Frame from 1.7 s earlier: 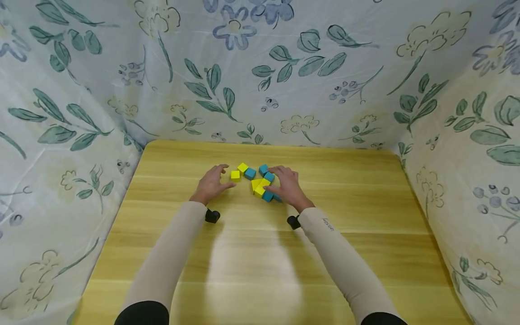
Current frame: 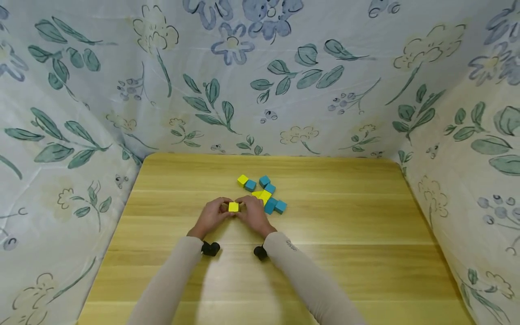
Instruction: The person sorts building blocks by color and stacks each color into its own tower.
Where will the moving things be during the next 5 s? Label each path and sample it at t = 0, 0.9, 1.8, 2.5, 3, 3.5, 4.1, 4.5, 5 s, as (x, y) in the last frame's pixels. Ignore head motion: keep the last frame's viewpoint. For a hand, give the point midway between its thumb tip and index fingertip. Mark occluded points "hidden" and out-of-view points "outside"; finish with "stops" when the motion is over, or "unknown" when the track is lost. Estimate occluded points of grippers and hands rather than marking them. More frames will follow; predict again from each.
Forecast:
yellow cube: (233, 208) (233, 218) stops
yellow cube: (260, 204) (260, 204) (258, 203) (255, 205) (252, 211) (245, 219) stops
left hand: (236, 209) (235, 220) stops
right hand: (238, 207) (250, 214) (264, 204) (260, 206) (257, 212) (250, 218) (248, 218) (248, 218) (253, 215)

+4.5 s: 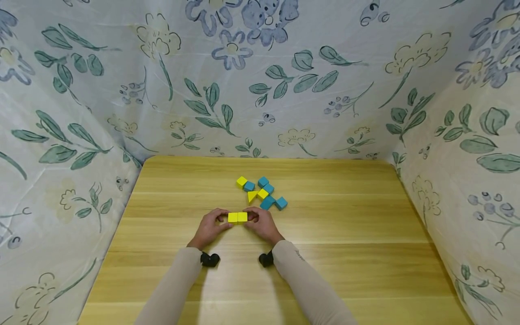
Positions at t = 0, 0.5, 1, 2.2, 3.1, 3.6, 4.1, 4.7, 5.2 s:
yellow cube: (262, 194) (262, 194) (262, 194) (262, 194) (260, 194) (242, 206) (234, 214) stops
right hand: (247, 218) (252, 215) (267, 198) (267, 195) (264, 195) (246, 206) (238, 213) (237, 215) (235, 217)

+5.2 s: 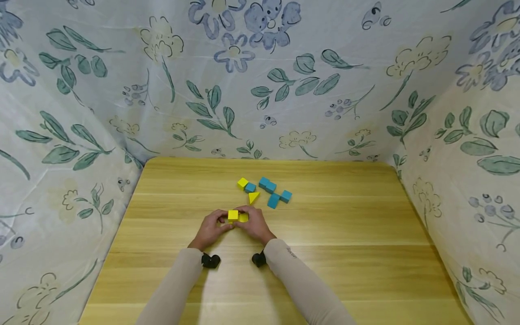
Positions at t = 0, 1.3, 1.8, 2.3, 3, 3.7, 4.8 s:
yellow cube: (242, 183) (242, 183) (242, 183) (242, 184) (241, 180) (245, 188) (244, 215)
right hand: (237, 218) (253, 192) (245, 182) (246, 185) (245, 181) (250, 190) (249, 216)

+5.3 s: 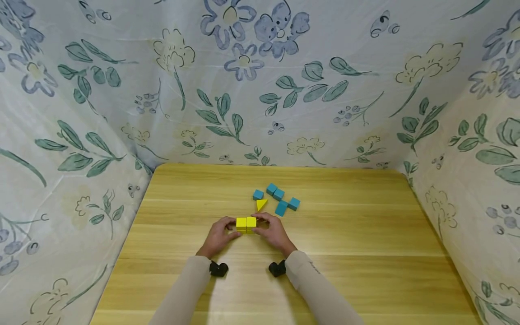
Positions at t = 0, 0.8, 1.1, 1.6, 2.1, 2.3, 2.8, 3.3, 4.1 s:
right hand: (255, 224) (265, 220) (270, 207) (263, 202) (262, 209) (262, 213) (264, 214) stops

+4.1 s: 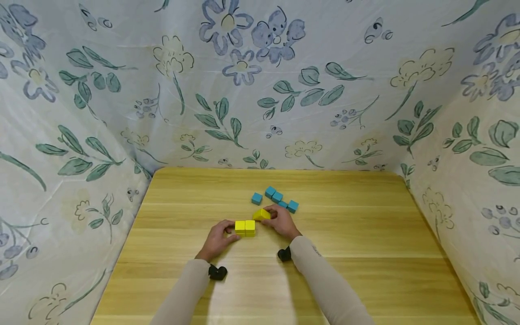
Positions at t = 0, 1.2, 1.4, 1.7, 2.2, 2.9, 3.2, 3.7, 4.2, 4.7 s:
yellow triangular block: (262, 215) (246, 221) stops
left hand: (242, 232) (242, 232) (242, 232) (242, 232) (243, 232) (243, 233) (241, 237) (260, 270) (300, 234) (299, 206)
right hand: (266, 216) (249, 222) (248, 223) (247, 224) (248, 224) (250, 223) (262, 225) (299, 229) (309, 223) (304, 212)

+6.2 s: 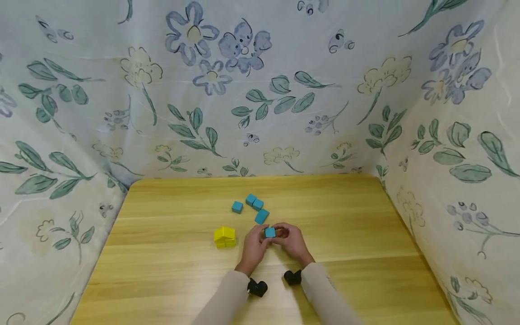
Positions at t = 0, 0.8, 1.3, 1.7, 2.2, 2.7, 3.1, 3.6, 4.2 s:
blue cube: (270, 233) (257, 241) stops
left hand: (274, 231) (259, 243) stops
right hand: (275, 234) (261, 244) (262, 244) (271, 232) (266, 207) (262, 205) (261, 205) (261, 204) (266, 212)

